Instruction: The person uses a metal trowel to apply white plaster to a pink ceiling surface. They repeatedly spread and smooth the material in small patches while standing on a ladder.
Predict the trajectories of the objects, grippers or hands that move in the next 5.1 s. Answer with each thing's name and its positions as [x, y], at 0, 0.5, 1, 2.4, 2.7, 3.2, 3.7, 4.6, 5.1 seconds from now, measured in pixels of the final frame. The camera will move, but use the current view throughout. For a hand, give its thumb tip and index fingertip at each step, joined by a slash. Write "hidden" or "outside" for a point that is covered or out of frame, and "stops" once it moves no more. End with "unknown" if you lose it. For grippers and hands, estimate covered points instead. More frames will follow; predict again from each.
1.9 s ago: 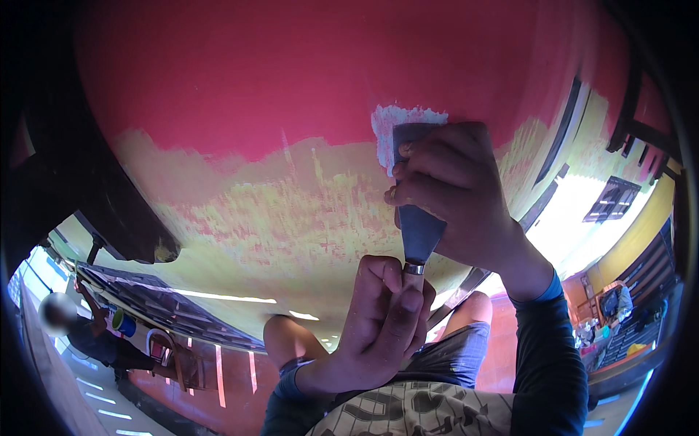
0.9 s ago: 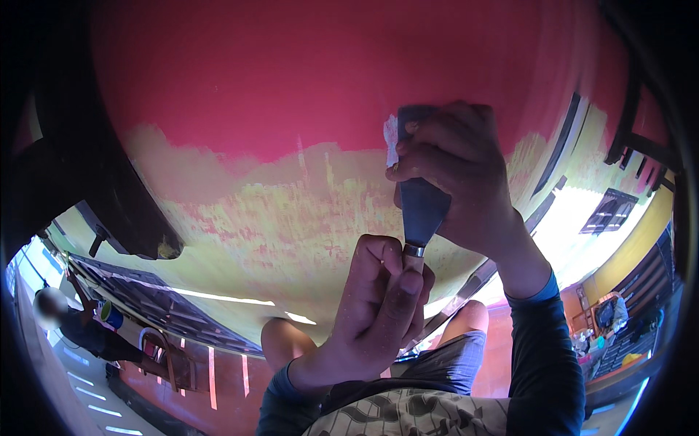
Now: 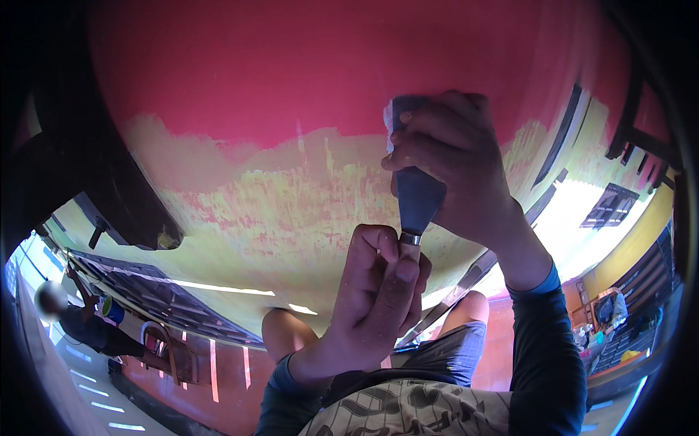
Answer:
left hand: [411, 270]/[399, 258] [412, 265]/[402, 258] [409, 265]/[400, 260] [420, 265]/[410, 264] [421, 255]/[413, 255] [418, 263]/[410, 261] [417, 268]/[408, 264] [411, 254]/[403, 251] [406, 263]/[396, 261]
right hand: [400, 188]/[399, 171] [403, 189]/[402, 172] [406, 188]/[404, 171] [405, 188]/[403, 169] [404, 181]/[407, 164] [408, 190]/[404, 173] [408, 182]/[408, 162] [403, 178]/[399, 161] [422, 171]/[424, 140]

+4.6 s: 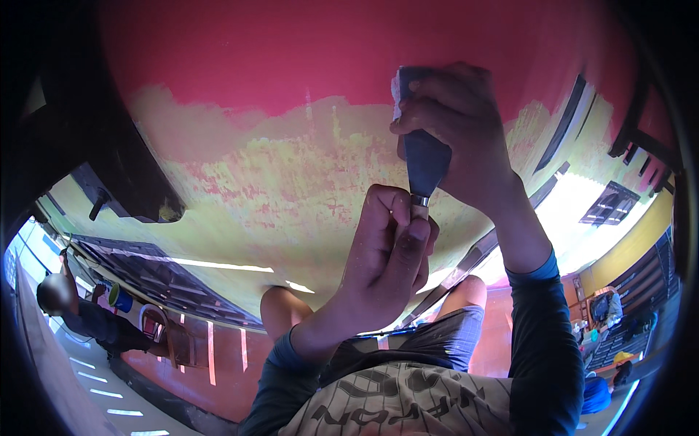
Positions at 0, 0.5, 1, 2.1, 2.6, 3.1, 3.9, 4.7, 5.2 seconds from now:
metal putty knife with wooden handle: [427, 161] [425, 166] [455, 227] [440, 174] [434, 180] [433, 165] [437, 165] [441, 159] [442, 148]
left hand: [417, 222]/[409, 218] [411, 231]/[401, 229] [429, 301]/[436, 285] [499, 217]/[488, 171] [494, 238]/[486, 171] [501, 224]/[487, 168] [511, 222]/[493, 172] [506, 193]/[492, 166] [501, 170]/[489, 159]
right hand: [408, 150]/[406, 131] [427, 144]/[430, 112] [458, 267]/[424, 249] [417, 273]/[429, 234] [403, 272]/[417, 228] [401, 269]/[414, 234] [407, 269]/[418, 230] [412, 277]/[434, 223] [410, 270]/[430, 215]

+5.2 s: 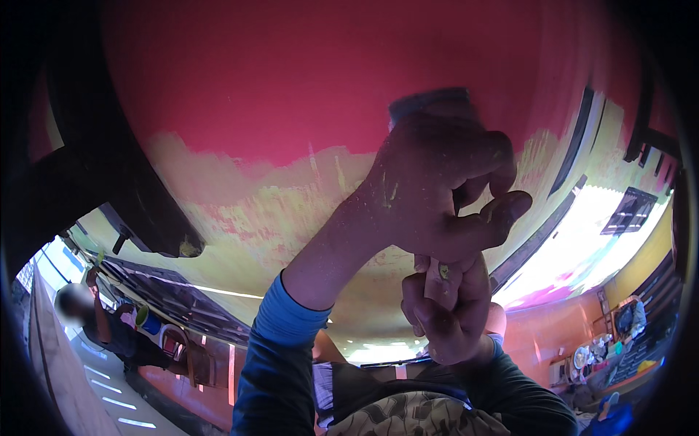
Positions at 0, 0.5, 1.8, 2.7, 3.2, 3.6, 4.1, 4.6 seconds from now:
metal putty knife with wooden handle: [439, 194] [431, 218] [433, 206] [443, 199] [442, 211] [440, 200] [436, 206] [438, 190]
left hand: [499, 212]/[486, 204] [496, 215]/[483, 215] [497, 227]/[481, 216] [504, 203]/[487, 201] [511, 218]/[490, 214] [508, 204]/[491, 201] [508, 208]/[486, 206] [514, 204]/[487, 198]
right hand: [412, 312]/[429, 261] [408, 309]/[410, 276] [400, 318]/[410, 282] [416, 313]/[433, 267] [418, 303]/[431, 250] [418, 308]/[429, 261] stops

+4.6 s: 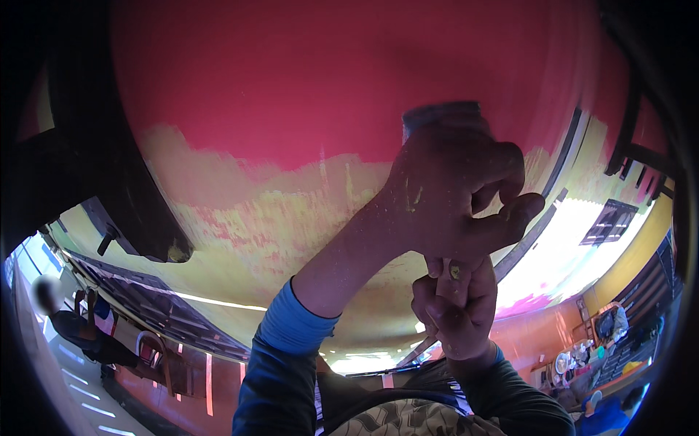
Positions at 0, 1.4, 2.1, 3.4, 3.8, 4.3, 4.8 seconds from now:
left hand: [518, 214]/[495, 208] [517, 225]/[493, 208] [522, 221]/[497, 199] [525, 233]/[498, 211] [524, 220]/[498, 200] [525, 211]/[497, 194] [526, 207]/[501, 192]
right hand: [425, 319]/[439, 266] [416, 317]/[433, 258] [413, 309]/[435, 244] [427, 311]/[445, 247] [424, 307]/[445, 248] [430, 306]/[448, 241] [426, 303]/[448, 243]

